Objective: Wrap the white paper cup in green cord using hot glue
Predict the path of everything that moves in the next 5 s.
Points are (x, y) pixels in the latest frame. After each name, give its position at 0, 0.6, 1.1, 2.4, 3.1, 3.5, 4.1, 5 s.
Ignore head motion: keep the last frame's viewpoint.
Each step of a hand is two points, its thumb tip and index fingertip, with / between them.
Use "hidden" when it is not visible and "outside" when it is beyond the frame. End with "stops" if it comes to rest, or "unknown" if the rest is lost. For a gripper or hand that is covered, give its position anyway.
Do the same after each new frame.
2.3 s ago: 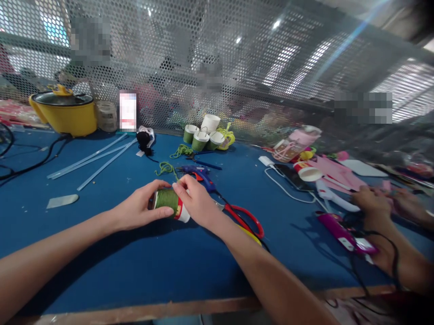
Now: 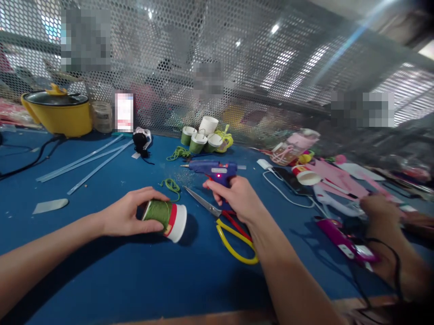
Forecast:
paper cup wrapped in green cord: (165, 218) (160, 198) (159, 199) (159, 200) (163, 204) (163, 204) (161, 201) (161, 199)
blue hot glue gun: (215, 172) (206, 192) (203, 197) (204, 200) (203, 195) (205, 197) stops
left hand: (163, 224)/(169, 202) (159, 205)/(162, 186) (160, 203)/(161, 187) (159, 207)/(162, 187) (157, 213)/(165, 191) (157, 213)/(165, 191) (159, 208)/(162, 188) (159, 207)/(161, 187)
right hand: (206, 178)/(207, 183) (196, 202)/(204, 212) (195, 207)/(194, 209) (197, 209)/(196, 212) (197, 204)/(194, 205) (198, 206)/(196, 207) (198, 209)/(196, 211) (198, 210)/(196, 211)

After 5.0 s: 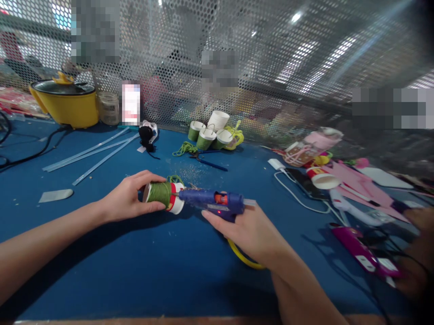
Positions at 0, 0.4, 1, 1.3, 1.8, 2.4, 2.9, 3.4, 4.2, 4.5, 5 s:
paper cup wrapped in green cord: (165, 196) (167, 199) (169, 203) (167, 196) (156, 172) (151, 162) (152, 166) (169, 199) (171, 201) (173, 208) (174, 213)
blue hot glue gun: (216, 200) (216, 197) (215, 195) (218, 185) (221, 172) (214, 175) (230, 187) stops
green cord: (176, 179) (176, 179) (176, 179) (176, 179) (178, 185) (170, 184) (169, 179) (153, 163) (160, 166) stops
left hand: (164, 204)/(166, 183) (162, 209)/(169, 187) (160, 212)/(172, 192) (162, 206)/(168, 186) (156, 178)/(154, 162) (150, 169)/(146, 152) (150, 174)/(148, 154) (167, 210)/(171, 185) (169, 210)/(169, 181) (170, 217)/(168, 193) (172, 221)/(167, 202)
right hand: (205, 210)/(202, 210) (205, 206)/(206, 210) (204, 202)/(205, 210) (204, 197)/(213, 204) (215, 173)/(221, 185) (209, 173)/(212, 177) (172, 153)/(169, 151) (167, 180)/(175, 184) (181, 181)/(180, 176) stops

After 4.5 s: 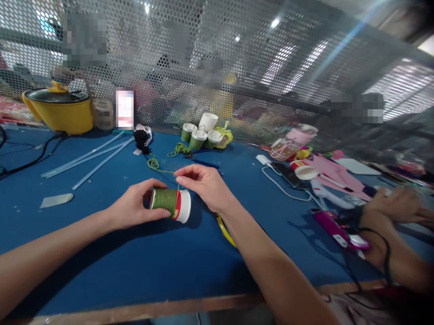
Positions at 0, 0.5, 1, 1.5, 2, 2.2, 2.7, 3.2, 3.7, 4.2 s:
left hand: (169, 212)/(166, 191) (171, 216)/(166, 200) (169, 219)/(167, 196) (170, 222)/(169, 196) (168, 222)/(172, 197) (169, 222)/(173, 197) (169, 223)/(174, 198) (168, 222)/(177, 201) (168, 213)/(170, 185) (166, 211)/(172, 184)
right hand: (175, 179)/(175, 175) (175, 177)/(176, 173) (173, 183)/(173, 181) (173, 187)/(173, 183) (173, 187)/(172, 184) (173, 187)/(172, 184) (172, 187)/(172, 185) (173, 183)/(168, 180) (179, 205)/(176, 181) (175, 212)/(174, 186)

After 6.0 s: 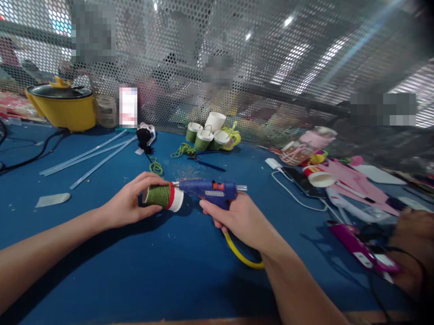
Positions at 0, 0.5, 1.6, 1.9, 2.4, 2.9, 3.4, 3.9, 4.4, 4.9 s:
left hand: (162, 205)/(169, 185) (162, 204)/(168, 185) (163, 203)/(165, 183) (162, 200)/(164, 182) (163, 201)/(164, 182) (162, 205)/(166, 185) (160, 209)/(171, 190) (158, 209)/(171, 193) (158, 210)/(171, 195) (159, 207)/(170, 190)
right hand: (201, 201)/(208, 211) (201, 203)/(208, 213) (201, 207)/(207, 214) (201, 209)/(202, 214) (201, 208)/(199, 210) (201, 206)/(202, 211) (202, 205)/(209, 216) (203, 206)/(214, 221) (202, 205)/(216, 221) (202, 205)/(213, 218)

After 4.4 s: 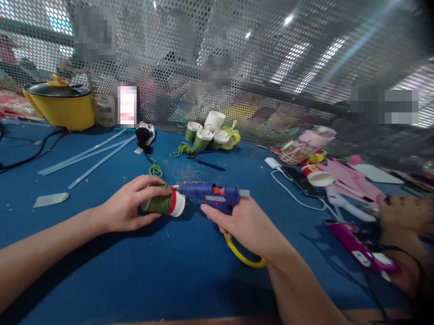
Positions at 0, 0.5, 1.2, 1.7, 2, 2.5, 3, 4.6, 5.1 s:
paper cup wrapped in green cord: (166, 201) (164, 199) (162, 195) (161, 193) (161, 193) (162, 194) (165, 200) (169, 203) (171, 208)
blue hot glue gun: (213, 194) (213, 195) (212, 196) (210, 198) (210, 199) (212, 196) (212, 194) hidden (224, 184)
left hand: (157, 210)/(170, 194) (158, 207)/(169, 190) (161, 202)/(163, 183) (162, 199)/(161, 181) (162, 199)/(159, 181) (162, 201)/(162, 182) (161, 208)/(167, 187) (160, 213)/(174, 197) (160, 217)/(176, 205)
right hand: (201, 205)/(215, 221) (201, 205)/(212, 217) (201, 207)/(215, 221) (201, 209)/(205, 218) (201, 210)/(206, 219) (201, 208)/(210, 218) (201, 205)/(213, 217) (190, 174)/(186, 185) (167, 189)/(170, 192)

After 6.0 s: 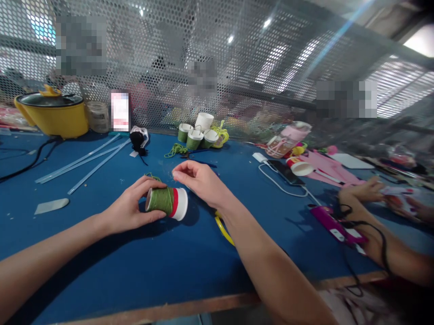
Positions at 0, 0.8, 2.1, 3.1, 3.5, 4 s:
left hand: (163, 211)/(167, 188) (165, 208)/(163, 186) (165, 217)/(169, 191) (162, 215)/(171, 197) (160, 213)/(171, 199) (158, 210)/(171, 204)

